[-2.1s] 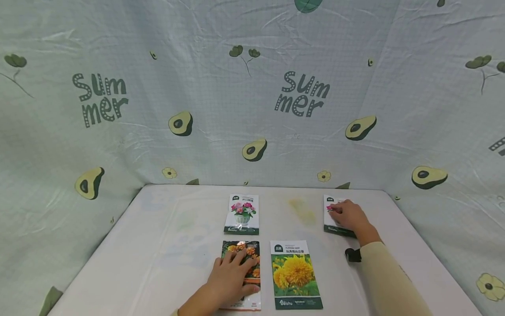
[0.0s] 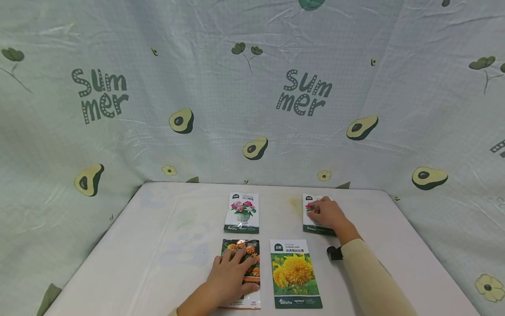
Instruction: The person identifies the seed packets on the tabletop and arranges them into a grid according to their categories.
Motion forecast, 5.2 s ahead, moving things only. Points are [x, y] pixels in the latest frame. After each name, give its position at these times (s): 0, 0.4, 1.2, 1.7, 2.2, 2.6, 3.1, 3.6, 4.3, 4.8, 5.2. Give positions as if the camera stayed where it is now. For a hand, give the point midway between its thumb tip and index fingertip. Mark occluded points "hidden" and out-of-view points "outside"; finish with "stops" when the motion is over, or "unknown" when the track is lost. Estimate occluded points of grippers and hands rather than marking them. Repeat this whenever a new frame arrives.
pink flower seed packet: [319, 214] [315, 214] [309, 214] [304, 214] [300, 214] [296, 214] [293, 214] [290, 214] [287, 215] stops
right hand: [306, 210] [302, 210] [296, 210] [291, 211] [287, 211] [282, 211] [279, 211] [276, 211] [273, 211] stops

